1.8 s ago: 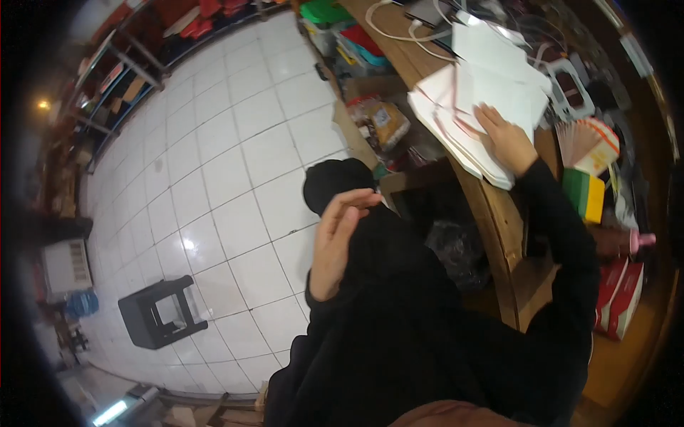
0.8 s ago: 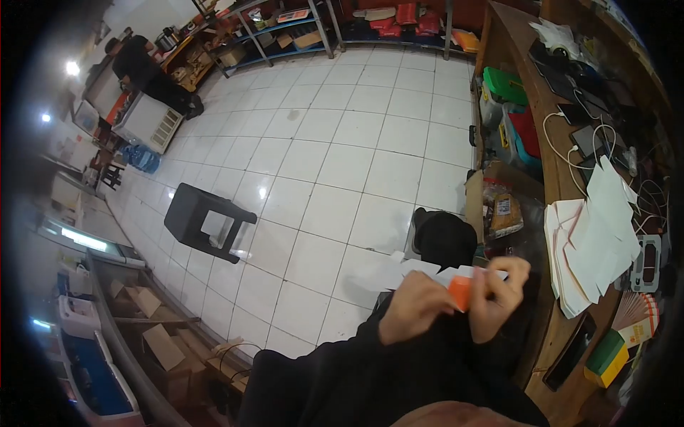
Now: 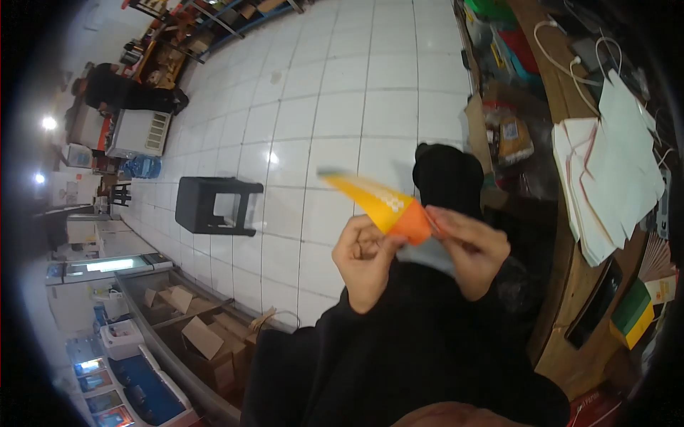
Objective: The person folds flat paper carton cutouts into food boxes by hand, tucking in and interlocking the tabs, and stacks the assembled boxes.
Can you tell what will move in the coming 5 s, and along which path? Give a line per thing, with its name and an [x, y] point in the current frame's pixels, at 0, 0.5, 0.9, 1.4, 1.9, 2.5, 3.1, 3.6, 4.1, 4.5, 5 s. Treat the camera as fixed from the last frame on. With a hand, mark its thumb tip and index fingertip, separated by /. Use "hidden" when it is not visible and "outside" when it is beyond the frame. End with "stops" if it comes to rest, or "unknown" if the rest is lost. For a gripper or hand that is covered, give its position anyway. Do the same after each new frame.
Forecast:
printed paper food carton: [387, 209] [406, 195] [403, 205] [402, 180] [429, 176] [401, 181] [374, 162] [461, 155] [416, 151] [397, 178] [407, 154]
left hand: [402, 233]/[381, 214] [432, 219]/[420, 202] [439, 236]/[427, 209] [409, 232]/[407, 205] [441, 223]/[443, 213] [441, 217]/[437, 204] [401, 179]/[401, 177] [462, 227]/[463, 217] [461, 201]/[457, 199] [451, 203]/[452, 199] [437, 203]/[434, 187]
right hand: [434, 234]/[434, 216] [450, 224]/[456, 216] [450, 233]/[454, 225] [422, 238]/[411, 213] [480, 200]/[477, 184] [464, 215]/[464, 206] [416, 247]/[426, 200] [486, 198]/[484, 194] [475, 205]/[478, 201] [470, 204]/[472, 199] [447, 208]/[447, 193]

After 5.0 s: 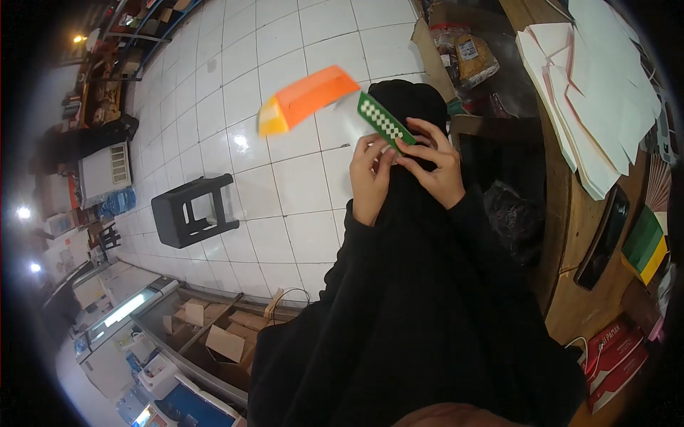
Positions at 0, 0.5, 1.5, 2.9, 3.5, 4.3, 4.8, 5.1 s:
printed paper food carton: [340, 107] [338, 143] [349, 164] [352, 169] [349, 146] [316, 171] [345, 192] [352, 201]
left hand: [392, 153]/[384, 134] [340, 173]/[340, 168] [349, 179]/[337, 186] [386, 186]/[373, 182] [370, 184]/[367, 178] [355, 171]/[330, 155] [392, 187]/[367, 162] [376, 183]/[360, 155]
right hand: [404, 156]/[399, 140] [362, 203]/[366, 124] [400, 182]/[400, 171] [409, 181]/[412, 175] [382, 186]/[384, 169] [387, 189]/[373, 173] [428, 164]/[423, 139] [422, 170]/[427, 164]

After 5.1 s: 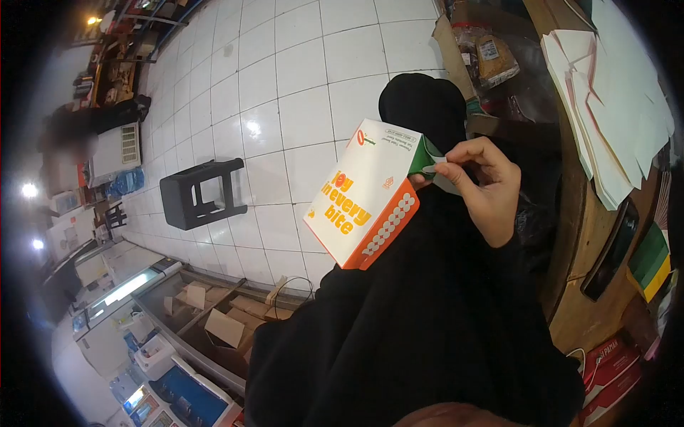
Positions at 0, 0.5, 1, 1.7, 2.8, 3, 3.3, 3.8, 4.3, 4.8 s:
printed paper food carton: [369, 190] [368, 162] [376, 130] [389, 173] [377, 126] [363, 139] [367, 134] [360, 126] [440, 139] [437, 221]
left hand: [395, 173]/[380, 144] [390, 167]/[376, 141] [416, 170]/[412, 150] [403, 161]/[398, 153] [414, 140]/[412, 136] [417, 150]/[416, 145] [411, 146]/[410, 143] [412, 145]/[409, 132] [461, 221]/[462, 210] [424, 131]/[409, 154]
right hand: [442, 163]/[448, 157] [424, 168]/[405, 143] [434, 138]/[430, 116] [453, 146]/[455, 135] [445, 141]/[448, 134] [431, 147]/[435, 142] [434, 141]/[436, 136] [423, 159]/[416, 142] [481, 122]/[492, 64] [474, 144]/[480, 150]

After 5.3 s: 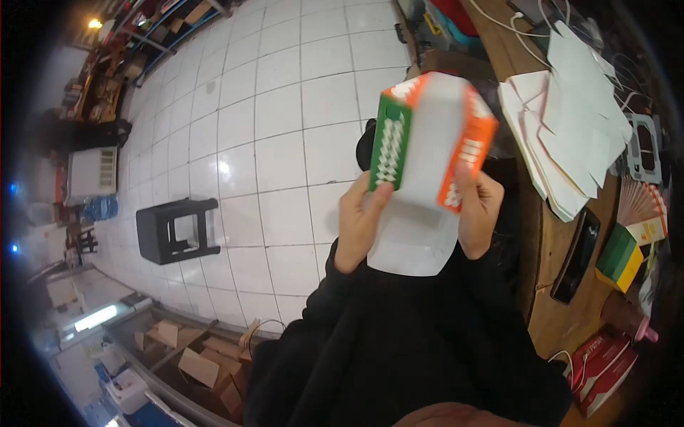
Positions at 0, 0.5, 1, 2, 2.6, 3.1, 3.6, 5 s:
printed paper food carton: [425, 176] [538, 206] [625, 261] stops
printed paper food carton: [585, 111] [585, 111] [585, 111] [590, 107] [632, 139] [393, 266] [270, 199] [323, 191]
left hand: [394, 192]/[389, 181] [459, 213]/[461, 145] [351, 152]/[384, 151] [311, 183]/[328, 183] [406, 242]/[406, 233] [404, 262]/[406, 264] [288, 249]/[270, 227] [355, 214]/[343, 200]
right hand: [462, 166]/[447, 185] [536, 285]/[512, 235] [629, 268]/[653, 259] [574, 154]/[573, 126] [589, 254]/[589, 232] [433, 233]/[445, 235] [314, 260]/[301, 233] [382, 213]/[385, 204]

